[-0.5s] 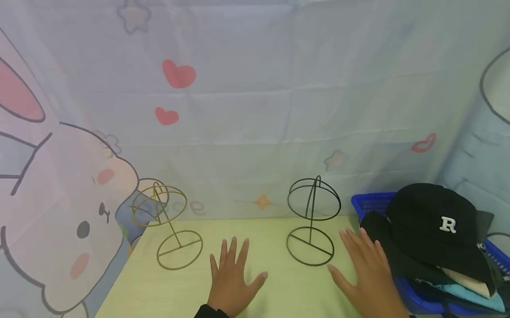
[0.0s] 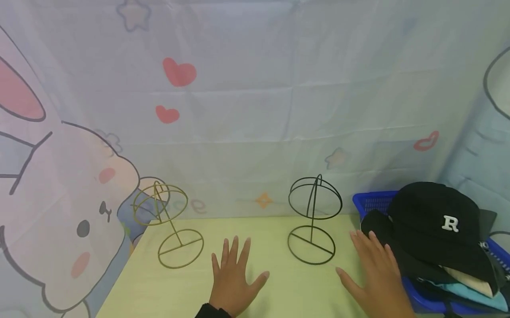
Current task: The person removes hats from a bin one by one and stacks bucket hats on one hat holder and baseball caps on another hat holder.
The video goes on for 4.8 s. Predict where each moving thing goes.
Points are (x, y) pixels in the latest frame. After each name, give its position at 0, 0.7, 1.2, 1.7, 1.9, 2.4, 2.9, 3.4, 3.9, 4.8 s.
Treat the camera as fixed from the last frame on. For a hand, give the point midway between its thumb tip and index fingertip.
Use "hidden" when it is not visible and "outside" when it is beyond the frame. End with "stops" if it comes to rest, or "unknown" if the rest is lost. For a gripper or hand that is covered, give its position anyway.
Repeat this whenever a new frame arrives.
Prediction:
black bucket hat with beige lining: (397, 247) (397, 247) (397, 247) (385, 236) (385, 236) (386, 236) (388, 235) (389, 233) (394, 234) (401, 235)
right hand: (343, 243) (358, 249) (366, 251) (371, 256) (373, 256) (377, 254) (384, 248) (386, 237) (395, 233) (408, 230)

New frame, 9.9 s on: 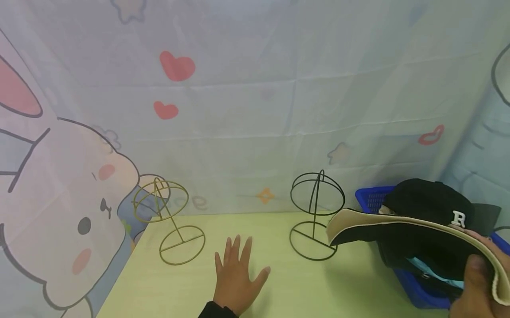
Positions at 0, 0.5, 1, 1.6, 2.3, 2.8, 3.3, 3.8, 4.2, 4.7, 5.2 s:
black bucket hat with beige lining: (424, 241) (412, 247) (378, 269) (356, 271) (338, 265) (328, 261) (321, 258) (322, 257) (322, 258) stops
right hand: (462, 233) (448, 236) (418, 242) (393, 244) (366, 234) (355, 230) (348, 227) (350, 225) (351, 225) (355, 225) (355, 225)

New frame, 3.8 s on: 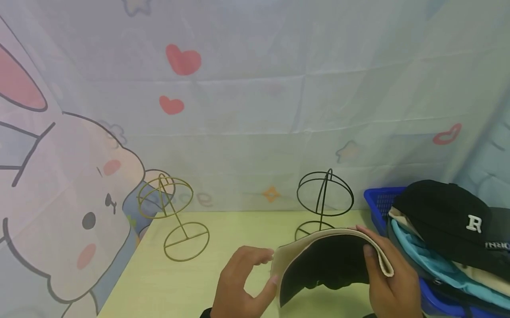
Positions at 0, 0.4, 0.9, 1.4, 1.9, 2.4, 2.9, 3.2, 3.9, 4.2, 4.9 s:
black bucket hat with beige lining: (329, 260) (330, 260) (333, 259) (334, 259) (334, 260) (332, 262) (330, 264) (328, 264) (325, 266) (322, 268) (322, 270)
left hand: (280, 256) (288, 259) (293, 261) (296, 261) (297, 263) (299, 265) (298, 263) (295, 265) (288, 259) (284, 256) (283, 254)

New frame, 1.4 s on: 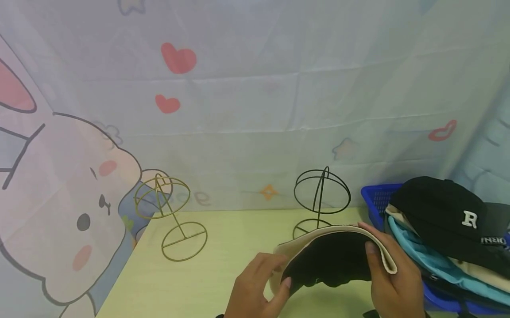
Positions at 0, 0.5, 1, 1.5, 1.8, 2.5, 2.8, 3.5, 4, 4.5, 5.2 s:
black bucket hat with beige lining: (331, 257) (331, 257) (330, 260) (327, 261) (325, 262) (322, 264) (319, 266) (319, 268) (321, 269) (322, 269) (326, 269)
left hand: (293, 260) (295, 261) (296, 263) (296, 262) (293, 263) (286, 257) (282, 255) stops

